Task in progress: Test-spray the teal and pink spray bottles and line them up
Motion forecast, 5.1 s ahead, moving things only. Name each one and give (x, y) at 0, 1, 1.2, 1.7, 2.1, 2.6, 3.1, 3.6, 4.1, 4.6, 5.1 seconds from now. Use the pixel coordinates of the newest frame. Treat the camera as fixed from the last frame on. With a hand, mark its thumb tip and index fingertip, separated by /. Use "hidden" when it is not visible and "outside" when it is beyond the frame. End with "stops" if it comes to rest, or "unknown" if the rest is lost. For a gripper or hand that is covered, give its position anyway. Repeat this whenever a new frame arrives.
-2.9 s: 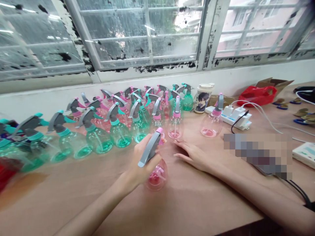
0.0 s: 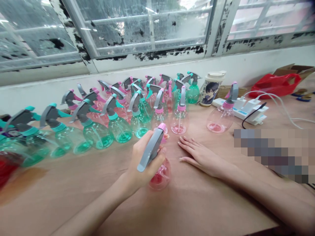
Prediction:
left hand: (164, 149)/(161, 150) (164, 148)/(162, 150) (163, 147)/(161, 150) (163, 146)/(160, 147) (162, 146)/(160, 148) (162, 146)/(163, 146) (163, 146)/(161, 148) (164, 147)/(160, 148) (163, 147)/(160, 149) (163, 146)/(162, 149) (164, 145)/(165, 140)

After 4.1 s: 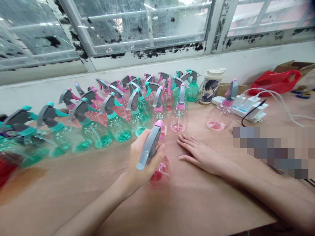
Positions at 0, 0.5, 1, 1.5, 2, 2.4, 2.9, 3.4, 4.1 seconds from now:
pink spray bottle with grey trigger: (158, 165) (157, 166) (159, 163) (163, 160) (195, 151) (205, 123) (199, 115) stops
left hand: (162, 145)/(159, 147) (162, 144)/(161, 147) (163, 144)/(164, 138) (170, 141)/(168, 133) (208, 149)/(197, 123) (183, 161)/(182, 147) stops
right hand: (179, 159)/(176, 141) (180, 159)/(177, 141) (180, 164)/(176, 142) (162, 189)/(158, 149) (191, 168)/(189, 141) (203, 132)/(206, 116) (198, 121)/(203, 109) (201, 117)/(202, 105) (216, 110)/(221, 104)

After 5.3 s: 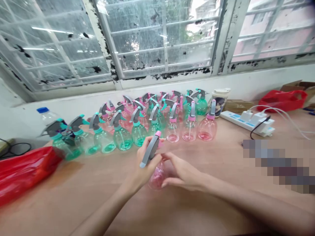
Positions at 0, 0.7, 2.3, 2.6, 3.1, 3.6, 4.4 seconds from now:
pink spray bottle with grey trigger: (157, 169) (160, 165) hidden (163, 160) stops
left hand: (160, 155)/(160, 142) (159, 152)/(161, 151) unknown
right hand: (161, 188)/(159, 157) (187, 159)/(184, 150) (190, 163)/(185, 153) stops

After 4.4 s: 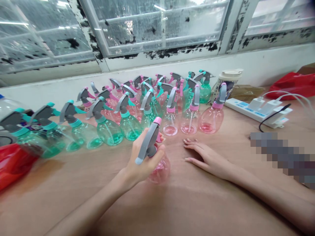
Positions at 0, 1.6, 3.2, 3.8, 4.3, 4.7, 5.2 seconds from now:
pink spray bottle with grey trigger: (158, 162) hidden (158, 162) (158, 161) (197, 162) (238, 142) (238, 116)

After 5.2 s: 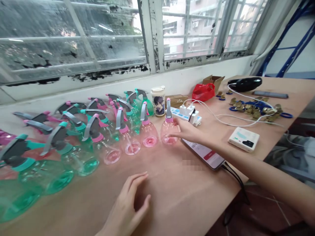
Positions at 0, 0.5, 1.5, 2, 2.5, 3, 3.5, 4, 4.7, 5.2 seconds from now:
teal spray bottle with grey trigger: hidden hidden hidden hidden hidden outside outside outside outside (69, 234)
left hand: (144, 195)/(147, 179) (139, 197)/(144, 183) outside unknown
right hand: (168, 136)/(168, 121) (165, 135)/(165, 117) outside unknown

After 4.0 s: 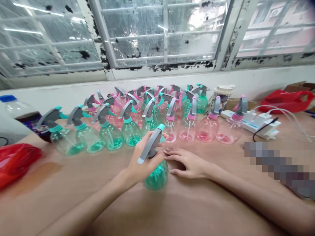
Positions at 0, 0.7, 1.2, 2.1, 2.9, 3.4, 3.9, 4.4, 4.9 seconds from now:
left hand: (162, 151)/(163, 142) (161, 151)/(159, 149) (161, 152)/(162, 147) (160, 153)/(158, 151) (160, 151)/(161, 142) (159, 151)/(159, 146) (158, 151)/(156, 150) (159, 152)/(160, 143) (158, 154)/(160, 146)

